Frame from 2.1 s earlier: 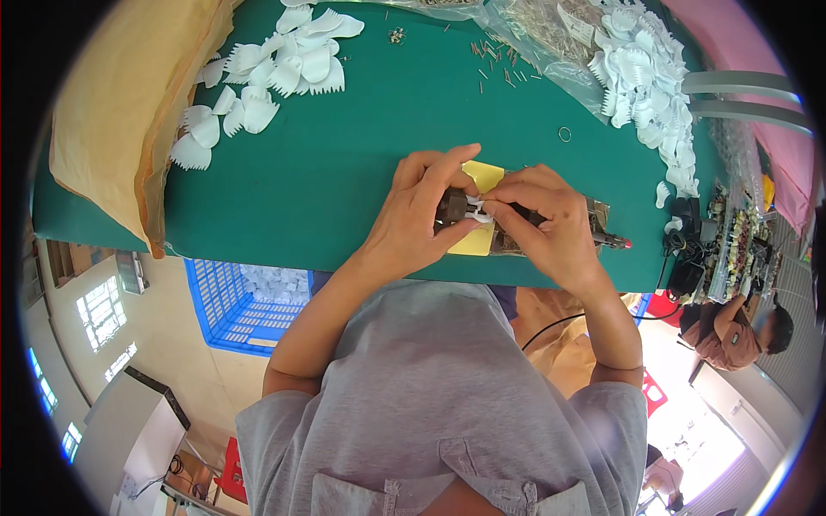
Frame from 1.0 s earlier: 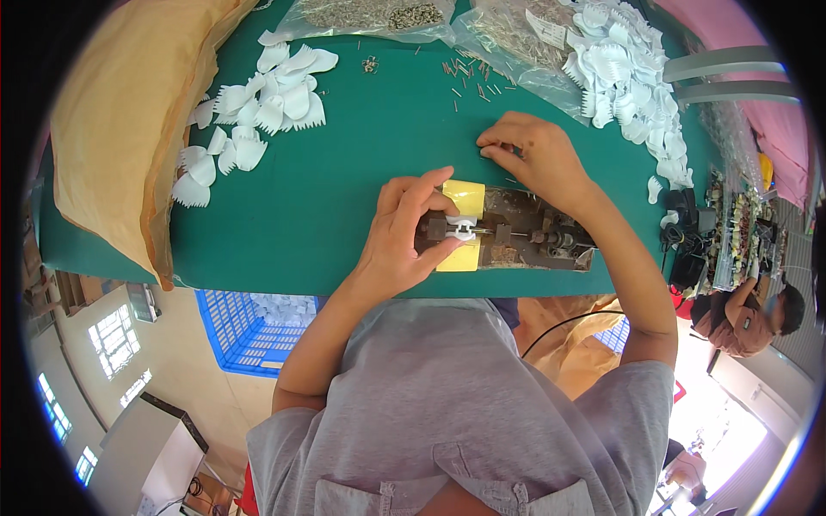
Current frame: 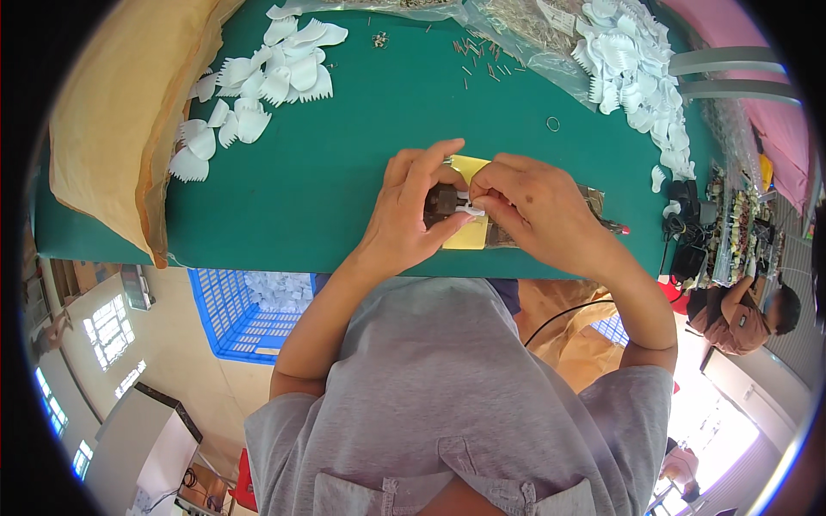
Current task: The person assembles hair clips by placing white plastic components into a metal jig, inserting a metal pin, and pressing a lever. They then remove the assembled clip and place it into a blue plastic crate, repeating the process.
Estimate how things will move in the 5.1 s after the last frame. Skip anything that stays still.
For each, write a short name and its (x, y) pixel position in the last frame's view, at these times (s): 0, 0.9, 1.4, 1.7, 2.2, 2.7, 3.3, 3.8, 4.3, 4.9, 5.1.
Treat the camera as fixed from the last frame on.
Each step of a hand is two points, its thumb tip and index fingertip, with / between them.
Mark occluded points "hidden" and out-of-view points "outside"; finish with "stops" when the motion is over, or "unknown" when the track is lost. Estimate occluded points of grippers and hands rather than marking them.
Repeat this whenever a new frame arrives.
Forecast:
white plastic hair claw clip: (469, 204) (471, 201) (468, 199) (466, 199) (297, 312) hidden hidden hidden hidden hidden hidden
white toothed clip half: (303, 74) (303, 74) (303, 74) (303, 74) (303, 74) (307, 69) (351, 117) (472, 219) (471, 216) stops
white toothed clip half: hidden hidden hidden hidden hidden hidden hidden hidden (620, 108) (468, 196) (464, 196)
left hand: (462, 215)/(457, 141) (464, 213)/(459, 143) (471, 214)/(465, 194) (468, 211)/(462, 195) (331, 338)/(322, 308) (307, 89)/(317, 57) (332, 133)/(345, 126) (444, 238)/(470, 218) (452, 230)/(474, 215) (443, 214)/(449, 155) (444, 216)/(451, 149)
right hand: (483, 200)/(484, 197) (478, 203)/(489, 185) (629, 215)/(622, 221) (651, 205)/(624, 195) (633, 207)/(619, 202) (629, 208)/(615, 203) (615, 139)/(613, 140) (605, 120)/(595, 97) (617, 121)/(627, 115) (475, 202)/(465, 187) (480, 214)/(470, 182)

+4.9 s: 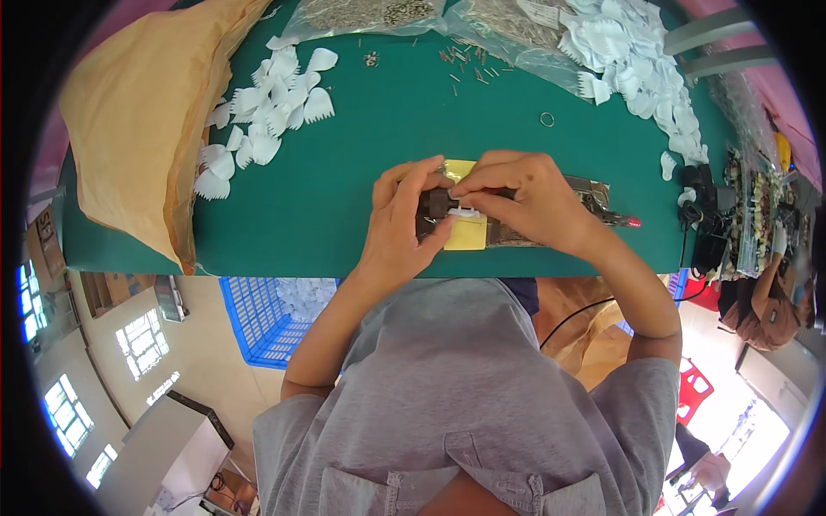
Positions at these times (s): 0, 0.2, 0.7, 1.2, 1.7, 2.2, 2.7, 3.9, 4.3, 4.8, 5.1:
thin metal pin: hidden hidden hidden (488, 85) (487, 201) (486, 203) hidden hidden hidden hidden hidden
left hand: (444, 218)/(440, 161) (446, 220)/(441, 156) (458, 219)/(454, 166) (466, 223)/(464, 196) (466, 224)/(466, 196) (464, 222)/(462, 192) (468, 222)/(469, 195) stops
right hand: (469, 204)/(459, 190) (475, 215)/(462, 185) (475, 216)/(471, 183) (493, 87)/(498, 84) (495, 196)/(494, 184) (498, 185)/(497, 169) (395, 69)/(392, 60) (382, 67)/(381, 59) (422, 100)/(425, 97) (433, 119)/(424, 114) (433, 125)/(424, 119)

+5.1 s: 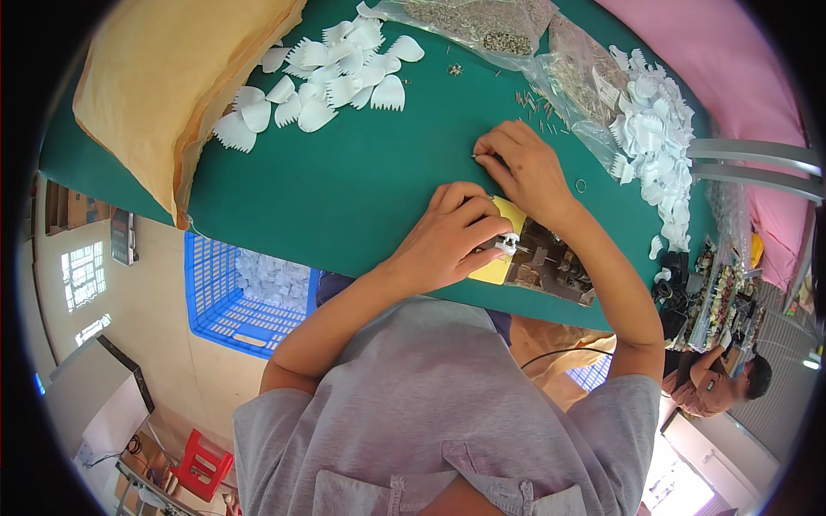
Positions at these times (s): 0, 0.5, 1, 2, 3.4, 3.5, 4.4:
small metal spring: (474, 156) (512, 193) (516, 190) (514, 179) (507, 182) (510, 186) (526, 179)
left hand: (494, 255)/(504, 232) (491, 256)/(502, 232) (497, 184)/(501, 163) (507, 179)/(501, 178) (497, 170)/(501, 189) (500, 174)/(502, 189) (512, 180)/(511, 165)
right hand: (486, 157)/(481, 148) (524, 196)/(515, 186) (527, 194)/(527, 180) (527, 190)/(529, 174) (520, 185)/(525, 174) (523, 191)/(528, 177) (534, 184)/(527, 180)

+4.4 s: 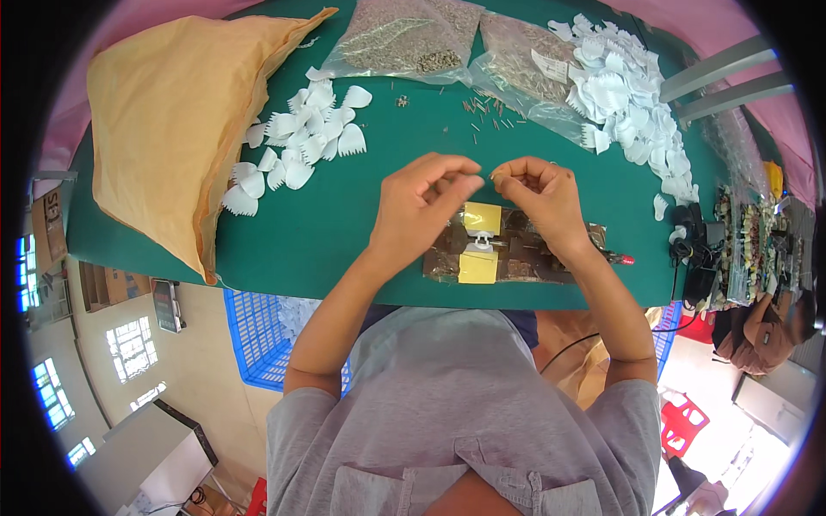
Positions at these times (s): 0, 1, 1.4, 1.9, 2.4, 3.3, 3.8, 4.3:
small metal spring: (493, 177) (489, 237) (486, 239) (484, 240) hidden hidden hidden hidden
left hand: (471, 182)/(469, 169) (479, 258)/(475, 232) (480, 258)/(474, 231) (484, 257)/(475, 235) (479, 254)/(474, 236) (479, 251)/(473, 233) (481, 253)/(476, 235) (486, 255)/(478, 238)
right hand: (500, 179)/(495, 178) (496, 241)/(498, 234) (493, 241)/(497, 236) (495, 240)/(498, 235) (574, 170)/(573, 164) (598, 137)/(601, 130) (594, 143)/(599, 130) (636, 236)/(626, 244)

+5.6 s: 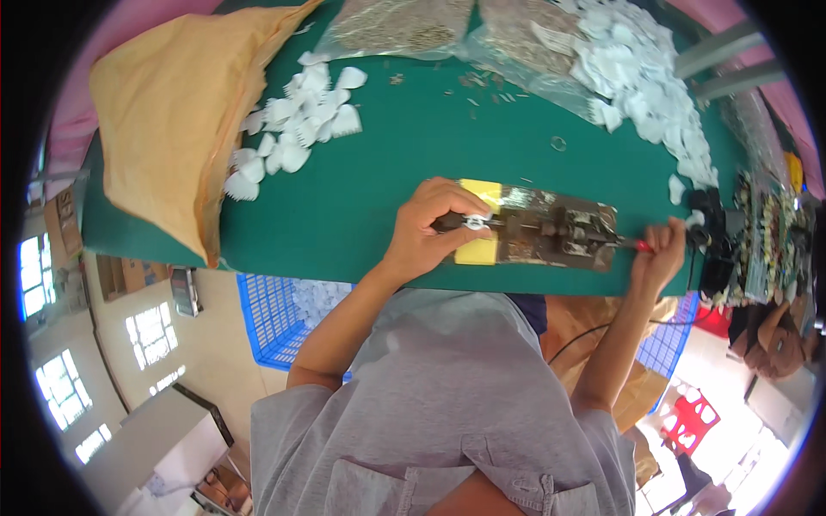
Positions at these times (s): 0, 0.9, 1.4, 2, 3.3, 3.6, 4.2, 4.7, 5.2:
white toothed clip half: (346, 121) (350, 117) (357, 118) (479, 227) stops
white toothed clip half: hidden hidden hidden (616, 121) (477, 213) stops
left hand: (483, 234)/(477, 218) (339, 131)/(357, 102) (353, 131)/(360, 116) (459, 245)/(481, 234) (469, 233)/(471, 184) (481, 233)/(476, 208) stops
right hand: (684, 222)/(670, 222) (673, 218)/(657, 216) (602, 122)/(608, 110) (618, 127)/(621, 115) (494, 232)/(494, 223) (507, 210)/(506, 198) (517, 105)/(518, 103) (520, 101)/(524, 101) (521, 96)/(530, 96)

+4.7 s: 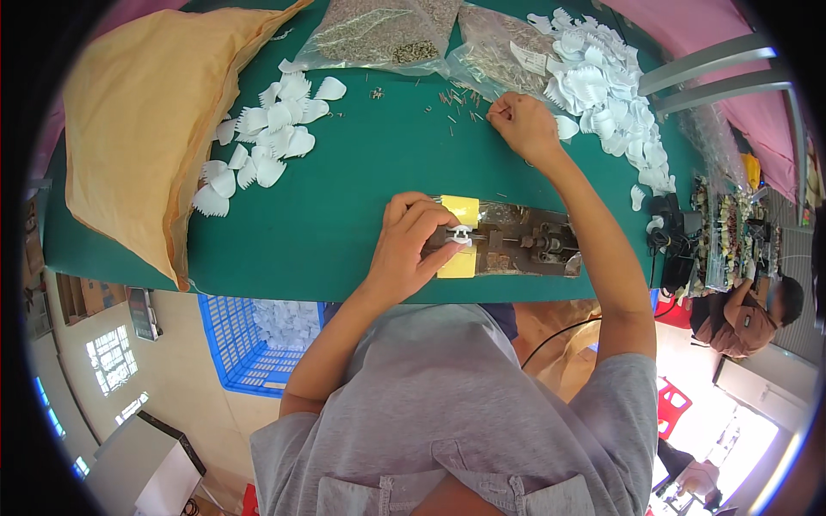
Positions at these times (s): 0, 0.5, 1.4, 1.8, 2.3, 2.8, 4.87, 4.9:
red-handled jig lever: (604, 250) (604, 250) (604, 250) (604, 250) (604, 250) (604, 250) (636, 257) (620, 254)
thin metal pin: hidden (492, 113) (478, 233) (479, 234) hidden hidden hidden hidden
right hand: (492, 117)/(495, 117) (493, 112)/(501, 112) (483, 233)/(482, 225) (510, 198)/(512, 189) (436, 111)/(439, 106) (473, 212)/(471, 211) (648, 231)/(625, 245) (646, 228)/(617, 243)

